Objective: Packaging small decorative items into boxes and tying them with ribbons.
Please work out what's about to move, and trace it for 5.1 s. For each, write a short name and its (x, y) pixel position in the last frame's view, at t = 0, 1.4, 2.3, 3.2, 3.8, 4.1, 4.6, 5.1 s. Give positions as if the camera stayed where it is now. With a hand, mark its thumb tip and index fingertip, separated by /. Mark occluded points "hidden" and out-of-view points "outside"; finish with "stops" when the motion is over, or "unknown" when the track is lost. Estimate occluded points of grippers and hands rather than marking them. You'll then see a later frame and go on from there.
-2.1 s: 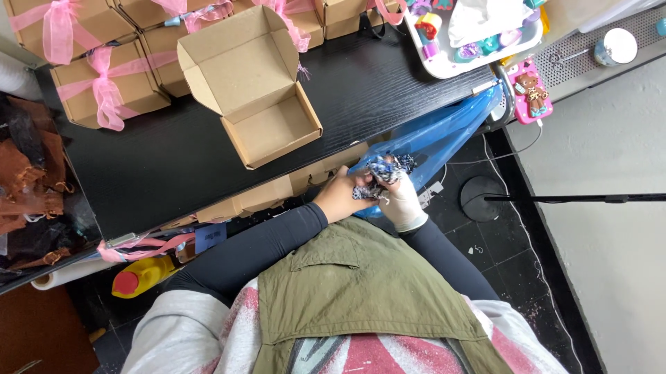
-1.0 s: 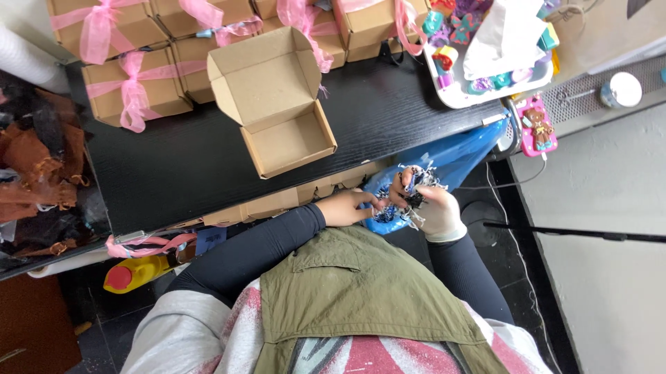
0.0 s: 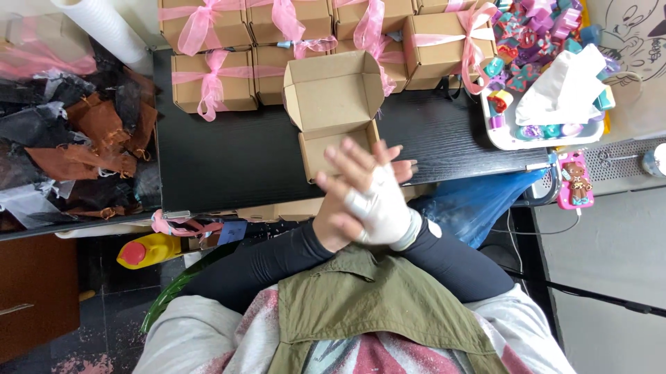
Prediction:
white wiping tissue: (562, 89) (562, 89) (562, 89) (562, 89) (562, 89) (562, 89) (563, 97) (543, 84)
left hand: (357, 173)/(396, 153) (332, 167)/(317, 156) (347, 192)/(331, 165) (331, 183)/(315, 161) (317, 170)/(313, 154) (325, 174)/(319, 145) (335, 179)/(320, 135) (334, 177)/(321, 135)
right hand: (330, 223)/(321, 174) (353, 183)/(358, 151) (344, 193)/(350, 159) (349, 196)/(359, 160) (414, 135)/(421, 139) (541, 88)/(601, 70) (590, 89)/(602, 83) (513, 96)/(539, 82)

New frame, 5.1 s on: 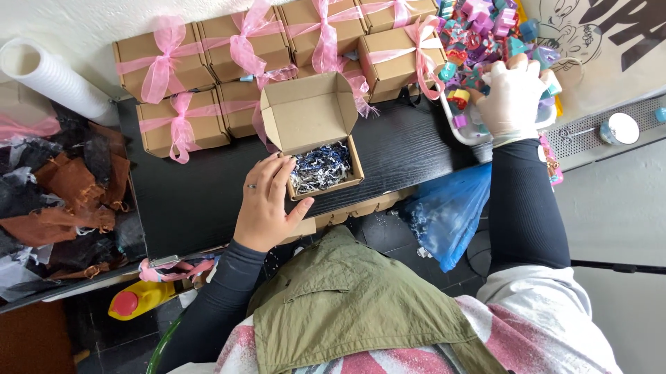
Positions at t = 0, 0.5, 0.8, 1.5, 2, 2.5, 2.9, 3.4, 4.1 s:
white wiping tissue: (495, 79) (489, 142) (398, 209) (320, 208) (344, 231) (330, 213) (350, 217) (328, 220) (328, 226)
red and teal butterfly ornament: hidden (462, 124) (361, 214) (341, 225) (350, 246) (326, 205) (341, 217) (330, 221) (322, 199)
left hand: (311, 198)/(290, 160) (298, 201)/(290, 183) (344, 235)/(347, 182) (320, 235)/(319, 191) (336, 261)/(341, 209) (327, 225)/(319, 185) (322, 234)/(327, 194) (325, 243)/(323, 192) (321, 222)/(304, 183)
right hand: (470, 94)/(491, 78) (448, 134)/(482, 123) (352, 223)/(368, 205) (346, 216)/(331, 196) (348, 228)/(353, 224) (333, 223)/(336, 204) (353, 211)/(350, 210) (336, 232)/(334, 215) (329, 225)/(328, 220)

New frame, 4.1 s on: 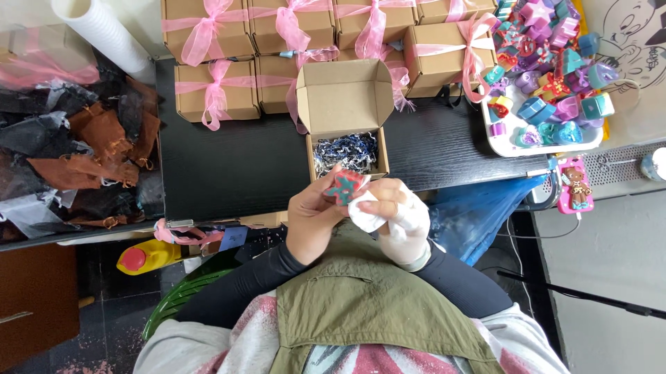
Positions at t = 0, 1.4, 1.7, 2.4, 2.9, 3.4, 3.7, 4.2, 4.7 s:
white wiping tissue: (367, 213) hidden hidden (399, 193) (372, 217) (371, 216) (384, 208) (366, 210) (377, 241)
red and teal butterfly ornament: (347, 187) (291, 169) stops
purple and teal heart ornament: (528, 136) hidden (558, 128) (359, 209) (361, 227) (352, 208) (343, 202) (377, 234) (366, 225)
left hand: (349, 209)/(339, 168) (308, 178)/(282, 145) (295, 184)/(280, 158) (360, 224)/(365, 191) (351, 233)/(349, 180) (355, 224)/(352, 191) (345, 218)/(337, 186) (376, 248)/(388, 221) (361, 235)/(375, 209)
right hand: (361, 213)/(362, 208) (517, 141)/(547, 128) (525, 134)/(553, 129) (394, 199)/(397, 170) (365, 245)/(353, 215) (362, 218)/(365, 208) (375, 206)/(368, 199) (391, 239)/(353, 217) (391, 219)/(361, 231)

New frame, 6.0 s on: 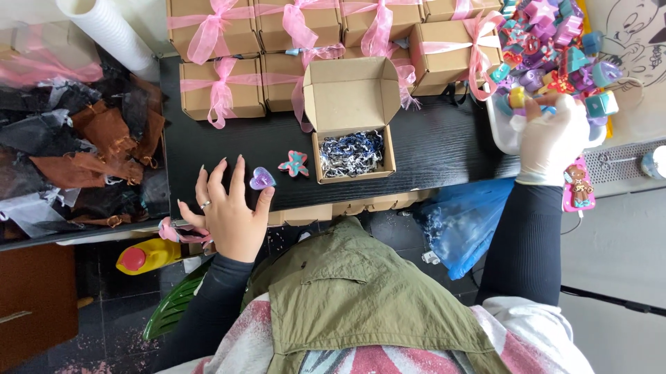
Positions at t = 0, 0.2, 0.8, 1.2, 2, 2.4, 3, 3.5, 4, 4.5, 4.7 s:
white wiping tissue: (499, 142) (511, 133) (517, 133) (508, 126) (489, 112) (396, 242) (423, 188) (365, 215) (385, 232) (385, 223) (378, 264)
red and yellow moon ornament: (516, 98) (516, 98) (516, 98) (513, 97) (508, 96) (367, 240) (350, 193) (352, 210) (368, 233) (376, 245) (374, 248)
left hand: (272, 187)/(244, 163) (273, 186)/(244, 162) (273, 187)/(246, 162) (271, 188)/(235, 160) (276, 193)/(240, 163) (368, 246)/(378, 222) (347, 205)/(356, 169) (358, 240)/(364, 188) (373, 261)/(381, 214) (378, 267)/(387, 232) (378, 266)/(386, 236)
right hand: (528, 107)/(541, 107) (517, 116)/(538, 97) (510, 119)/(533, 99) (482, 100)/(504, 87) (501, 102)/(509, 97) (376, 246)/(369, 235) (410, 191)/(438, 175) (366, 233)/(378, 232) (400, 226)/(364, 200) (382, 251)/(367, 238) (385, 254)/(362, 247)

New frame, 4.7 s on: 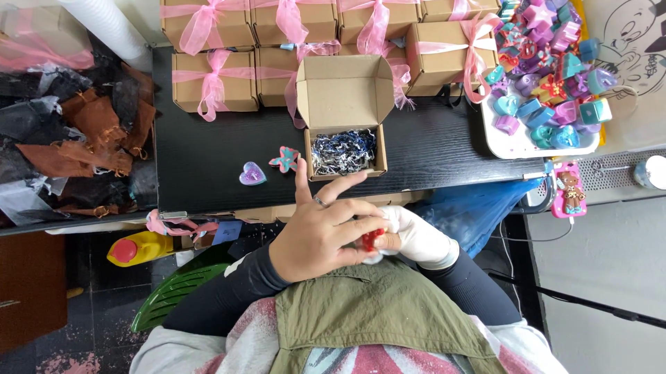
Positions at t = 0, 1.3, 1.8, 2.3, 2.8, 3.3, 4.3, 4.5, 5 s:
white wiping tissue: (375, 256) (514, 72) stops
red and yellow moon ornament: (371, 239) (283, 188) (287, 165) stops
left hand: (375, 258)/(383, 228) (293, 199)/(270, 180) (296, 181)/(265, 161) (122, 145)/(97, 120) (73, 122)/(76, 139) (109, 115)/(92, 98) outside (48, 109)/(51, 98) (51, 108)/(42, 105)
right hand: (382, 246)/(359, 239) (454, 128)/(486, 102) (413, 144)/(427, 127) (412, 143)/(419, 134) (410, 144)/(417, 135) (407, 141)/(413, 134) stops

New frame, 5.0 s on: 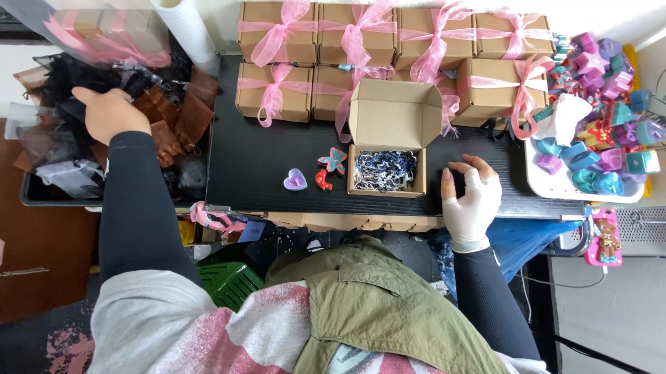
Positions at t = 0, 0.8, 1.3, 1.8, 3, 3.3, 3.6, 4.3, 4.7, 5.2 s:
purple and teal heart ornament: (296, 180) (296, 180) (296, 180) (296, 180) (296, 180) (296, 180) (296, 180) (305, 172) (311, 167) (362, 218)
light grey organza pouch: hidden (153, 96) (166, 83) (379, 233) (379, 282) (360, 278) (342, 258) (285, 225) (280, 225) (332, 219)
left hand: (120, 99)/(113, 95) (129, 94)/(123, 86) (149, 98)/(142, 98) (373, 226)/(359, 219) (358, 260)/(353, 257) (354, 242)/(342, 243) (327, 256)/(361, 226) (294, 230)/(282, 214) (288, 221)/(274, 212) (329, 226)/(326, 198)
right hand: (446, 173)/(453, 167) (448, 171)/(452, 166) (457, 174)/(459, 171) (379, 237)/(393, 203) (396, 261)/(403, 259) (371, 288)/(391, 266) (357, 263)/(378, 250) (310, 190)/(280, 174) (304, 192)/(298, 157) (364, 239)/(359, 206)

